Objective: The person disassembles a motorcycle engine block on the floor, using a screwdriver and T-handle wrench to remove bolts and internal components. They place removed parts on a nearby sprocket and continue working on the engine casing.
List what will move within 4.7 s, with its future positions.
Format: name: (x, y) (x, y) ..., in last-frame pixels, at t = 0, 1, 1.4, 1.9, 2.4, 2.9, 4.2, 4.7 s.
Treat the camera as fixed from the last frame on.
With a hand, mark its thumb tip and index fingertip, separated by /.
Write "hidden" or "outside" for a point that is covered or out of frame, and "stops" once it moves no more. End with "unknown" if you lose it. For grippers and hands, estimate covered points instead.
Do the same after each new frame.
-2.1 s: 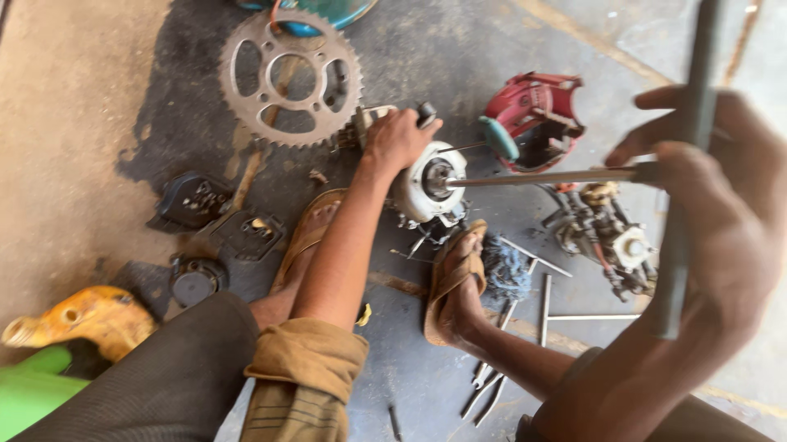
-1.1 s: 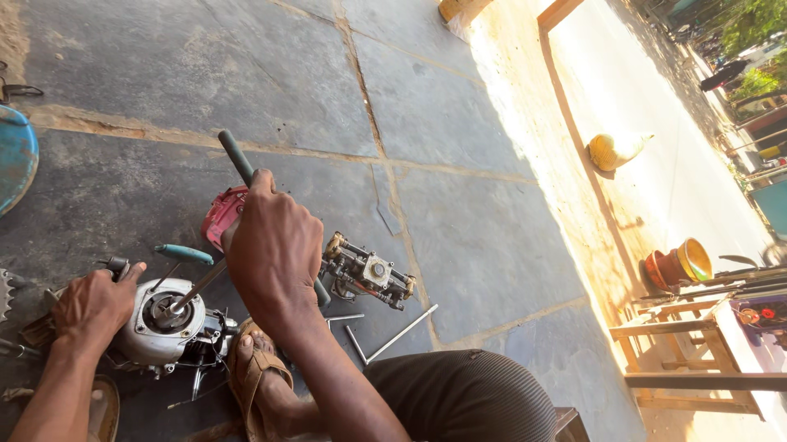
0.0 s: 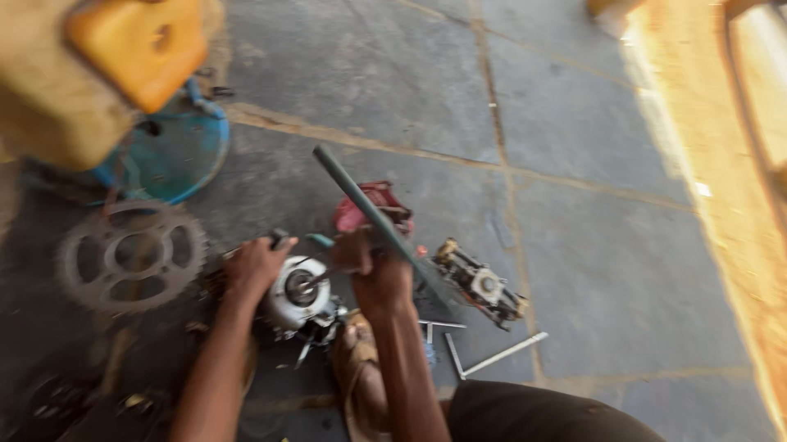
large T-handle socket wrench with green grip: (350, 262) (337, 265) (338, 254) (348, 262) (349, 258) (360, 266) (393, 260) (393, 253)
left hand: (294, 240)/(271, 256) (302, 239)/(285, 250) stops
right hand: (392, 209)/(363, 258) (393, 214)/(356, 245) (357, 243)/(374, 219) (403, 236)/(368, 245) (385, 241)/(392, 222) (421, 228)/(387, 262) (494, 256)/(440, 264) (488, 245)/(440, 250)

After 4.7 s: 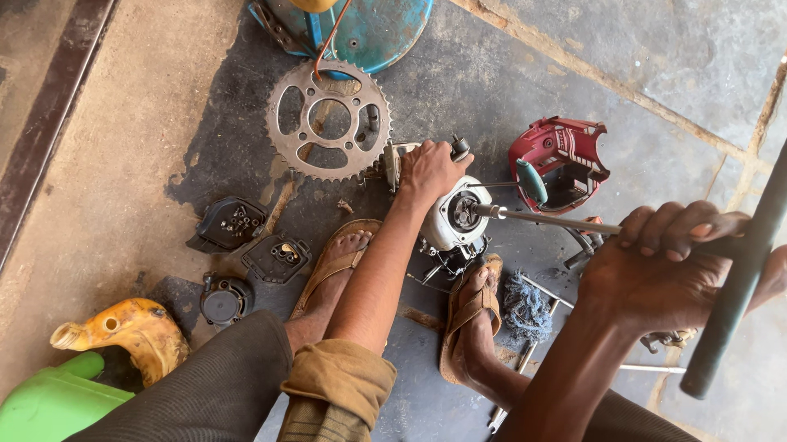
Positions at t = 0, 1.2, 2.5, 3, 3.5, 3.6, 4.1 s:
large T-handle socket wrench with green grip: (609, 230) (603, 235) (599, 236) (622, 261) (562, 270) (542, 268) (505, 299)
right hand: outside/(690, 256) (737, 252)/(664, 254) (775, 262)/(679, 268) outside/(723, 293) (588, 250)/(563, 262) (567, 252)/(541, 268) (531, 244)/(541, 234)

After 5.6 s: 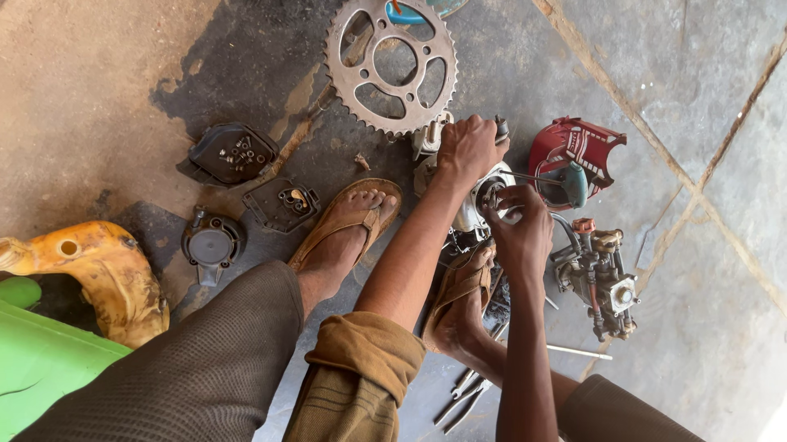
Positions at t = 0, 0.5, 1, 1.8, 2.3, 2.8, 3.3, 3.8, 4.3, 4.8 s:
right hand: (483, 208)/(500, 201) (485, 201)/(501, 209) (482, 210)/(500, 198) (486, 217)/(493, 176) (493, 218)/(499, 177) (493, 220)/(497, 178) (495, 221)/(507, 178) (506, 199)/(515, 195) (506, 197)/(513, 194) (508, 198)/(511, 185)

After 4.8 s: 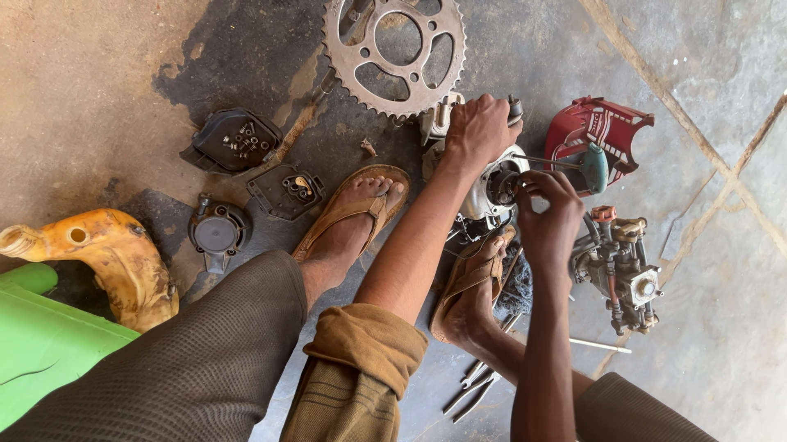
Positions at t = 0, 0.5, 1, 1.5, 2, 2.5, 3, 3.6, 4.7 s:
round centrifugal clutch with spring: (503, 185) (504, 186) (504, 185) (505, 186) (504, 184) (504, 185) (505, 185) (506, 186) (542, 166)
right hand: (521, 185)/(524, 171) (517, 185)/(526, 183) (517, 186)/(527, 179) (510, 185)/(526, 173) (518, 183)/(528, 177) (518, 184)/(526, 170) (511, 195)/(530, 167) (500, 208)/(504, 165) (531, 194)/(544, 135)

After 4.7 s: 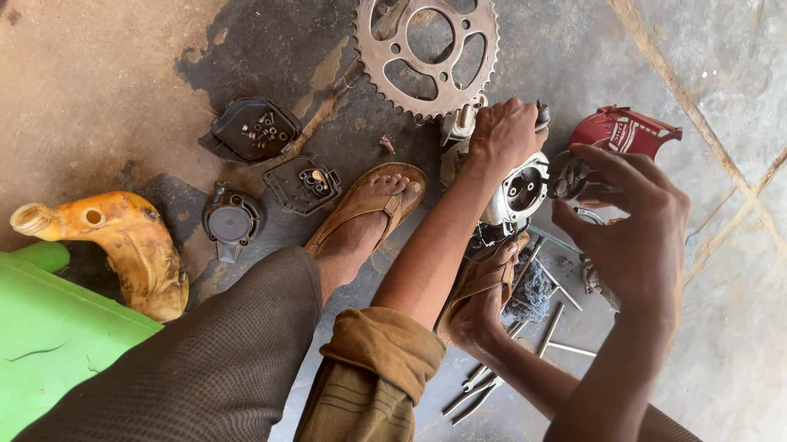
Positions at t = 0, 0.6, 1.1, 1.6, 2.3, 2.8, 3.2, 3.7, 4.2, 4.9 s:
round centrifugal clutch with spring: (567, 176) (542, 80) (459, 66) (454, 71) stops
left hand: (550, 129)/(526, 117) (549, 129)/(530, 116) (553, 106)/(541, 67) (547, 120)/(540, 75) (536, 141)/(522, 140) stops
right hand: (557, 205)/(577, 145) (541, 124)/(541, 46) (456, 97)/(440, 39) (452, 101)/(432, 41) (540, 240)/(535, 203) (516, 260)/(529, 195) (525, 252)/(529, 203) (525, 208)/(526, 197) (520, 205)/(527, 199) (529, 204)/(529, 199)

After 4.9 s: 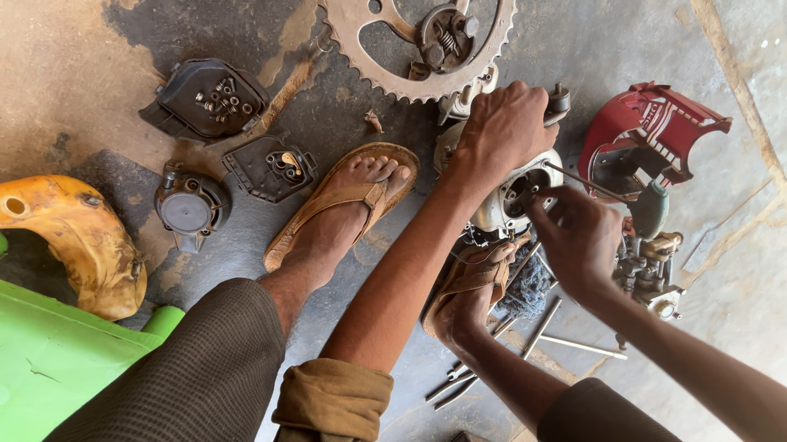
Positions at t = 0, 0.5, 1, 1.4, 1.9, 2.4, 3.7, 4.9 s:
left hand: (549, 127)/(532, 115) (547, 127)/(532, 120) (545, 128)/(531, 125) stops
right hand: (536, 203)/(536, 196) (535, 208)/(528, 218) (518, 213)/(511, 201) (517, 214)/(514, 203) (519, 208)/(510, 197) (518, 214)/(518, 198) (520, 206)/(523, 192) (517, 239)/(507, 213)

